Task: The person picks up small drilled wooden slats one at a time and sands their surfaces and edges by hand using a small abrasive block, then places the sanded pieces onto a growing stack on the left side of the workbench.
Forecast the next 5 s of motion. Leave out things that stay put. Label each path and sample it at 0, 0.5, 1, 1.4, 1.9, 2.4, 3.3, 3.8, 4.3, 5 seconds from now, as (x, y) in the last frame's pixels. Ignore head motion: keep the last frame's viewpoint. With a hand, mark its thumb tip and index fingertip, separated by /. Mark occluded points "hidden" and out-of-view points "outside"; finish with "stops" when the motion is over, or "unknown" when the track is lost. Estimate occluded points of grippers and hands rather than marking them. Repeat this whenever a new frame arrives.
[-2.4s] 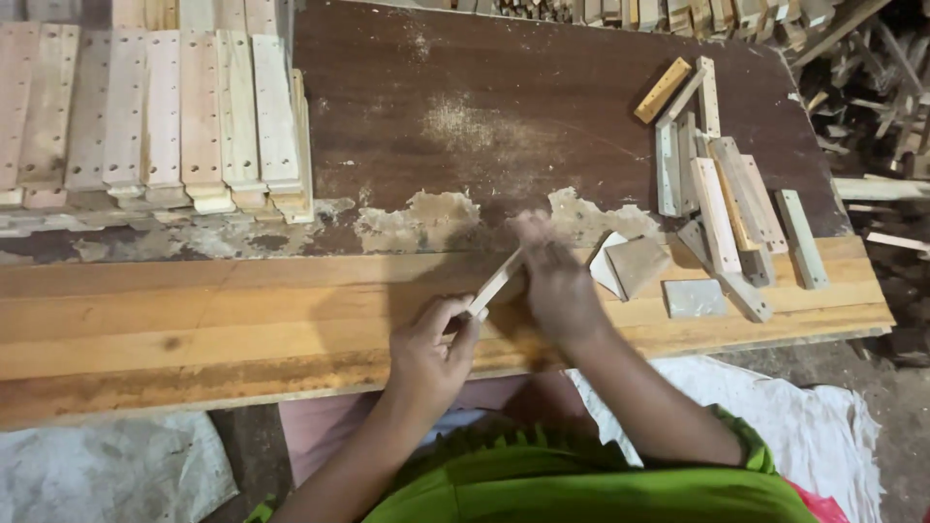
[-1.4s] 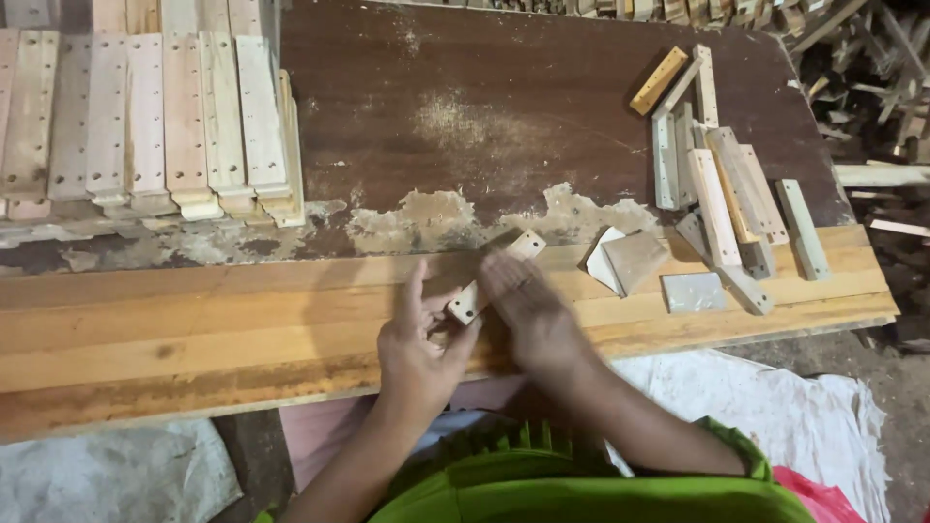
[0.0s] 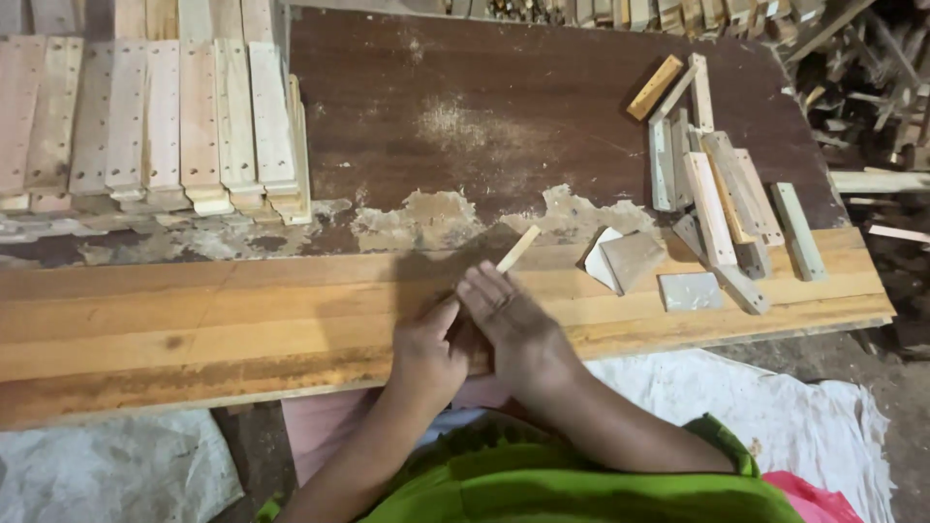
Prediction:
cream drilled wooden slat: (498, 267) (496, 272) (494, 269) (438, 223) (244, 142) outside outside (85, 9) stops
pinkish drilled wooden slat: (711, 208) (711, 208) (711, 208) (711, 208) (711, 208) (711, 208) (711, 208) (711, 208) (711, 208) (628, 245)
small brown sandpaper pad: (477, 282) (479, 288) (502, 232) (523, 194) (332, 317) hidden hidden hidden (652, 295) (726, 238)
left hand: (474, 311)/(473, 287) (474, 323)/(472, 304) (472, 309)/(472, 292) (407, 277)/(410, 265) (256, 232)/(233, 206) (98, 50)/outside (158, 42)/outside (572, 194)/(567, 168) (688, 233)/(659, 228) (608, 243)/(602, 217)
right hand: (501, 303)/(465, 275) (463, 354)/(477, 283) (515, 275)/(486, 241) (532, 196)/(519, 162) (248, 96)/(266, 117) outside (305, 79)/(320, 85) (424, 328)/(437, 320) (645, 323)/(646, 299) (705, 251)/(706, 247)

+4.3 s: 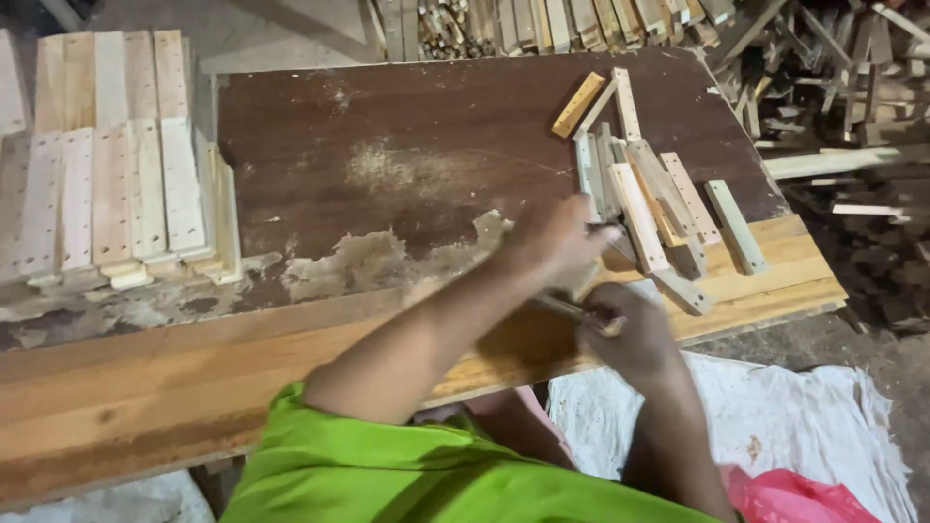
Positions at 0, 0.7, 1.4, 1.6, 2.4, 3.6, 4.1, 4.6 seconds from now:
pinkish drilled wooden slat: (638, 216) (552, 258) (446, 299) (445, 296) (443, 293) stops
small brown sandpaper pad: (570, 307) (614, 246) (460, 270) (439, 292) (448, 271) (425, 284) (401, 321) (447, 257)
left hand: (604, 240)/(580, 238) (524, 259)/(520, 234) (430, 334)/(411, 313) (424, 341)/(409, 313) (428, 345)/(411, 316) (411, 337)/(402, 330) (398, 353)/(403, 319) (405, 342)/(407, 318)
right hand: (580, 332)/(579, 309) (617, 257)/(618, 253) (481, 316)/(450, 277) (473, 330)/(447, 295) (473, 321)/(455, 281) (447, 311)/(426, 282) (442, 338)/(407, 305) (466, 297)/(441, 266)

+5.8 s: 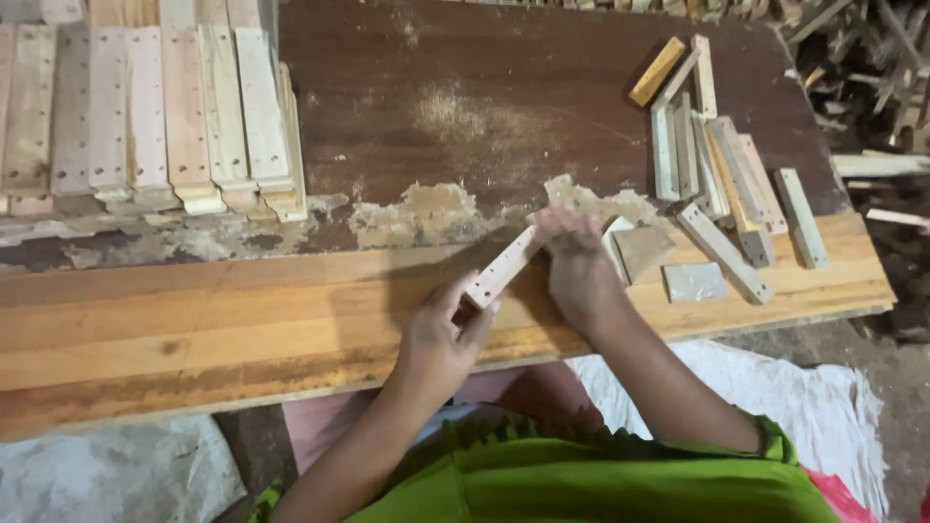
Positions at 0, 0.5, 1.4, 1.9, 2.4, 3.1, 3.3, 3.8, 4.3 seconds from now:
pinkish drilled wooden slat: (509, 263) (508, 259) (513, 263) (507, 264) (387, 177) outside outside outside outside
small brown sandpaper pad: (557, 224) (539, 211) (497, 272) (533, 222) (533, 190) outside outside outside (457, 82)
left hand: (492, 307)/(478, 272) (490, 302)/(471, 266) (479, 310)/(475, 299) (484, 306)/(478, 292) (383, 241)/(369, 237) (70, 0)/outside (84, 11)/outside (93, 9)/outside (461, 102)/(468, 103)
right hand: (527, 286)/(521, 238) (547, 244)/(537, 202) (525, 304)/(489, 267) (541, 259)/(517, 224) (518, 151)/(495, 157) outside outside outside (452, 41)/outside

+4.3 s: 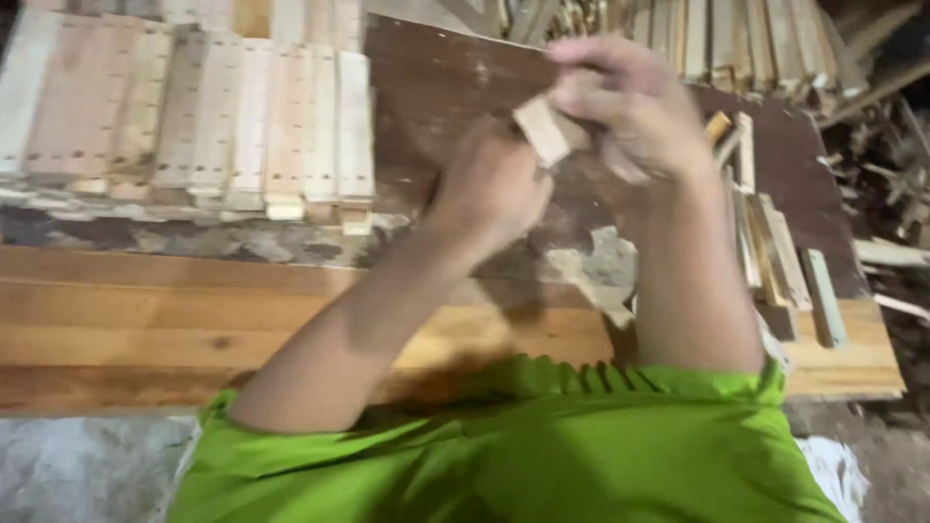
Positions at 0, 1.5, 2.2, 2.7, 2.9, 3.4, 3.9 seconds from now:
pale grey drilled wooden slat: hidden (578, 287) (552, 300) (549, 291) (546, 290) stops
small brown sandpaper pad: (549, 128) (598, 265) (595, 265) (540, 298) (570, 264) (578, 253) (575, 255)
left hand: (547, 145)/(551, 146) (557, 319)/(557, 283) (530, 342)/(517, 309) (523, 342)/(511, 307) stops
right hand: (555, 91)/(554, 49) (609, 294)/(594, 261) (592, 306)/(574, 276) (564, 341)/(539, 314) (577, 314)/(556, 282) (588, 290)/(570, 257) (581, 308)/(563, 270)

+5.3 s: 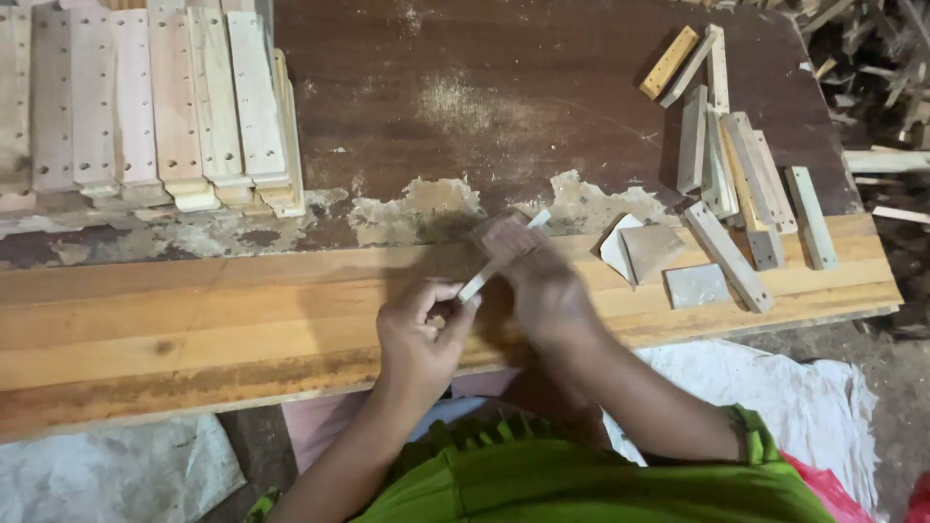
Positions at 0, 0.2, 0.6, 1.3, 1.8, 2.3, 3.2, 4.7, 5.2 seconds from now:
small brown sandpaper pad: (498, 235) (497, 233) (539, 216) (517, 266) (485, 286) (487, 270) (519, 222) (535, 224) (480, 303)
left hand: (468, 301)/(460, 295) (463, 304)/(454, 292) (478, 307)/(477, 288) (493, 314)/(480, 282) (478, 313)/(470, 270) (483, 312)/(470, 274) (482, 308)/(466, 265) (481, 305)/(477, 286) (480, 309)/(440, 253)
right hand: (512, 275)/(486, 245) (507, 287)/(478, 253) (558, 242)/(532, 216) (505, 317)/(505, 267) (517, 308)/(483, 284) (519, 314)/(479, 273) (511, 265)/(497, 224) (529, 271)/(516, 233) (466, 356)/(482, 300)

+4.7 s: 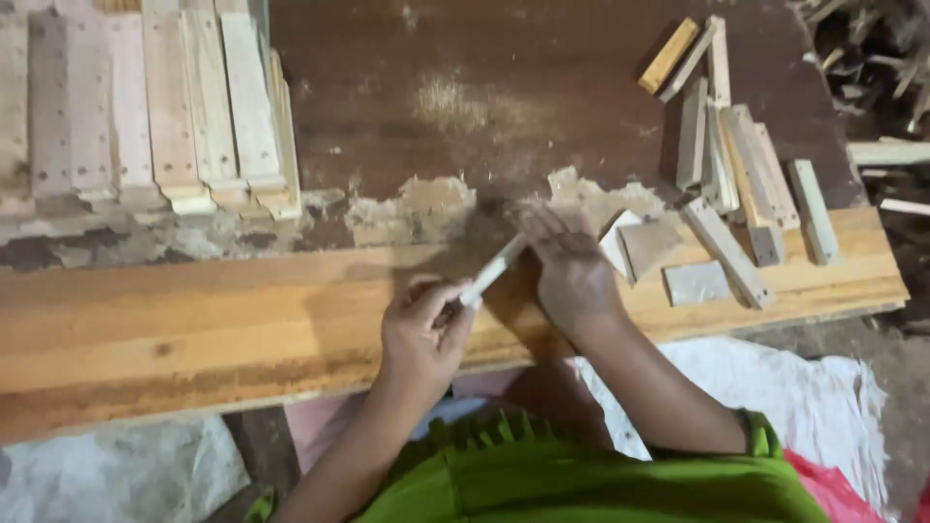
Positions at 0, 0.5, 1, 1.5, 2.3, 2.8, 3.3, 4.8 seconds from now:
pale grey drilled wooden slat: (500, 264) (506, 264) (498, 257) (396, 145) outside outside stops
brownish drilled wooden slat: (692, 134) (692, 134) (692, 134) (692, 134) (692, 134) (692, 134) (692, 134) (498, 270)
small brown sandpaper pad: (532, 219) (476, 300) (510, 244) (484, 91) outside outside (790, 16) (533, 215)
left hand: (477, 302)/(472, 284) (476, 306)/(435, 250) (483, 313)/(450, 252) (397, 215)/(358, 191) outside (181, 5)/outside (654, 155)/(641, 154) (489, 310)/(475, 275)
right hand: (527, 268)/(513, 229) (463, 353)/(479, 297) (536, 283)/(512, 255) (510, 96)/(474, 64) outside outside outside/(758, 19) (540, 257)/(520, 215)

